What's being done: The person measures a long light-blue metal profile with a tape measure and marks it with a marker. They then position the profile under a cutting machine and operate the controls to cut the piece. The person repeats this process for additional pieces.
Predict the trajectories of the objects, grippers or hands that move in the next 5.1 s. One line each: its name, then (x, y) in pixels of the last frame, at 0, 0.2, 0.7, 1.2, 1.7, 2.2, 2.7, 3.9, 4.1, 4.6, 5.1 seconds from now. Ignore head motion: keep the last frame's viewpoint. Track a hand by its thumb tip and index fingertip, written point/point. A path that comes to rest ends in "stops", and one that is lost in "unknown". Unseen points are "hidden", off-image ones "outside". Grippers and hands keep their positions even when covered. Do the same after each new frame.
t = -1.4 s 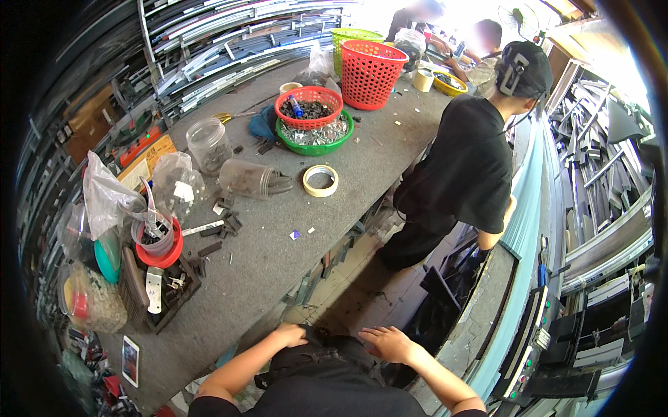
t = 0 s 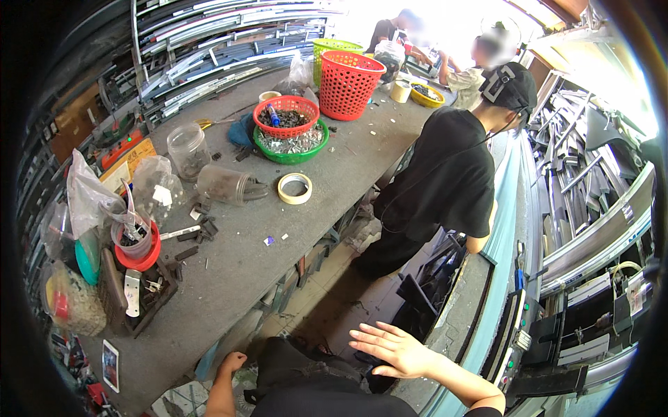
yellow-handled scissors: (211, 123) (211, 123) (211, 123) (211, 123) (211, 123) (211, 123) (203, 131) outside outside outside outside
left hand: (247, 358)/(245, 357) (247, 360)/(245, 361) (254, 357)/(255, 360) (271, 357)/(271, 357) (253, 347)/(254, 349) (237, 355)/(242, 360) (174, 342)/(179, 348) (309, 319)/(301, 321) (392, 395)/(391, 393) outside outside
right hand: (372, 379)/(355, 340) (412, 399)/(392, 356) (432, 416)/(407, 369) (397, 401)/(354, 373) unknown

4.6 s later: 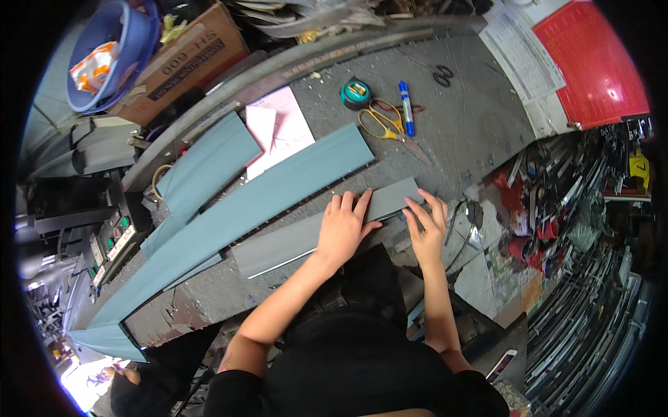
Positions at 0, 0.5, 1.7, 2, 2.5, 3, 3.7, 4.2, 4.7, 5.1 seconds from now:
grey pleated strip with metal edge: (318, 231) (339, 242) (57, 280) (66, 258) (69, 251) (85, 242) stops
left hand: (376, 224)/(366, 189) (388, 231)/(375, 200) (59, 307)/(57, 310) (64, 281)/(61, 280) (60, 272)/(59, 270) (75, 263)/(78, 269) (78, 259)/(81, 268) (78, 257)/(81, 266) (78, 257)/(82, 265) (76, 269)/(73, 269)
right hand: (406, 212)/(408, 200) (410, 211)/(411, 196) (79, 233)/(64, 245) (86, 223)/(73, 224) (84, 228)/(88, 212) (99, 223)/(109, 208) (97, 250)/(96, 225) (113, 283)/(102, 268) (113, 272)/(107, 258) (114, 251)/(111, 239)

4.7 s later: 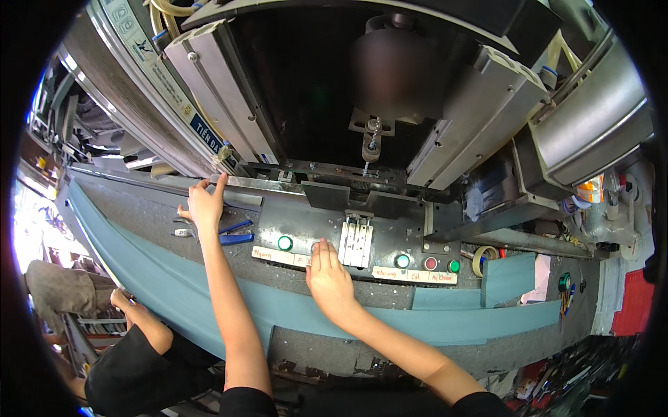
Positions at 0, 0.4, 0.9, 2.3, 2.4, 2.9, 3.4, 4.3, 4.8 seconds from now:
left hand: (226, 175)/(209, 183) (211, 186)/(198, 176) (293, 311)/(287, 302) (300, 311)/(297, 306) (300, 311)/(297, 306) unknown
right hand: (310, 266)/(319, 244) (396, 272)/(405, 257) (447, 270)/(453, 257) (401, 270)/(402, 247) stops

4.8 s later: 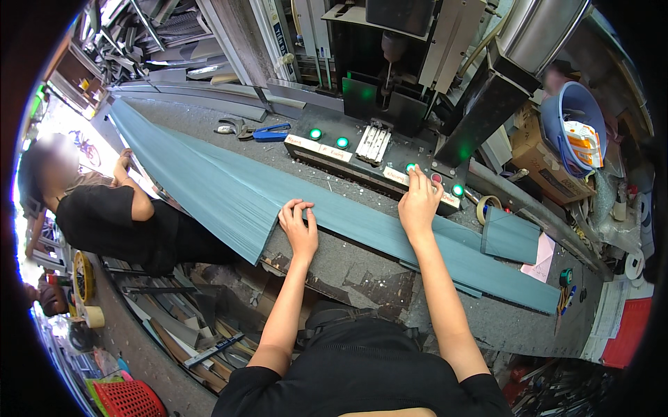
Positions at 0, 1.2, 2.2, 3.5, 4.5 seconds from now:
grey pleated strip with metal edge: (334, 102) (334, 102) (334, 102) (349, 113) hidden
right hand: (413, 190)/(412, 170) (408, 188)/(412, 168) (343, 169)/(351, 148) (341, 163)/(351, 149) (471, 180)/(486, 177)

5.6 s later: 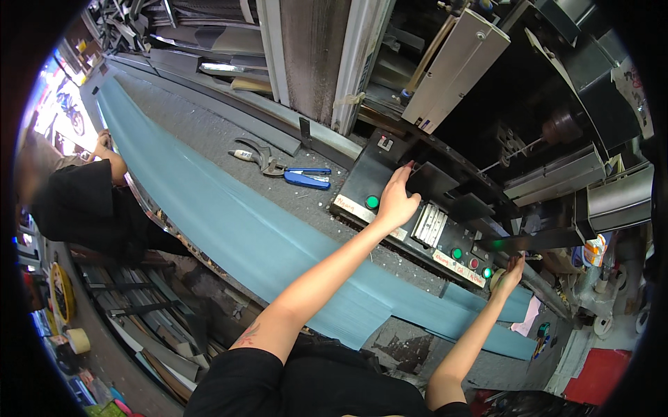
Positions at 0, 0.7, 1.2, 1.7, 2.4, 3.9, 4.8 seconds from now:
left hand: (414, 194)/(408, 163) (321, 275)/(319, 245) (300, 277)/(294, 260) (314, 279)/(312, 263) (323, 282)/(324, 269) (325, 286)/(326, 273) (324, 286)/(325, 274)
right hand: (521, 260)/(523, 252) (365, 221)/(373, 201) (386, 231)/(400, 214) (443, 264)/(458, 252) (442, 264)/(457, 250) (444, 261)/(451, 253) (445, 260)/(451, 251)

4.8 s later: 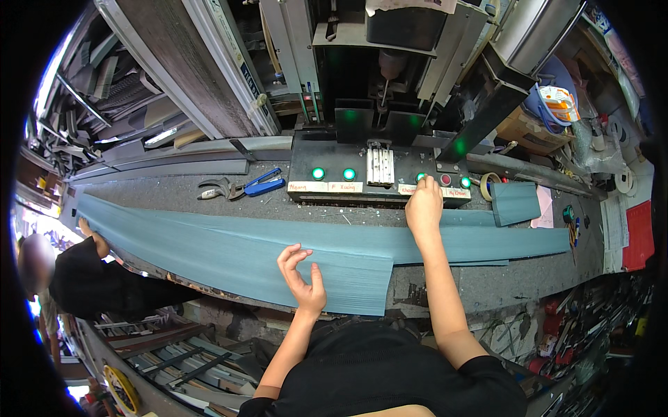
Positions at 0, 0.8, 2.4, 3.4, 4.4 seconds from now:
right hand: (419, 193)/(421, 182) (419, 193)/(421, 182) (365, 199)/(374, 174) (346, 199)/(350, 171) (324, 189)/(325, 172)

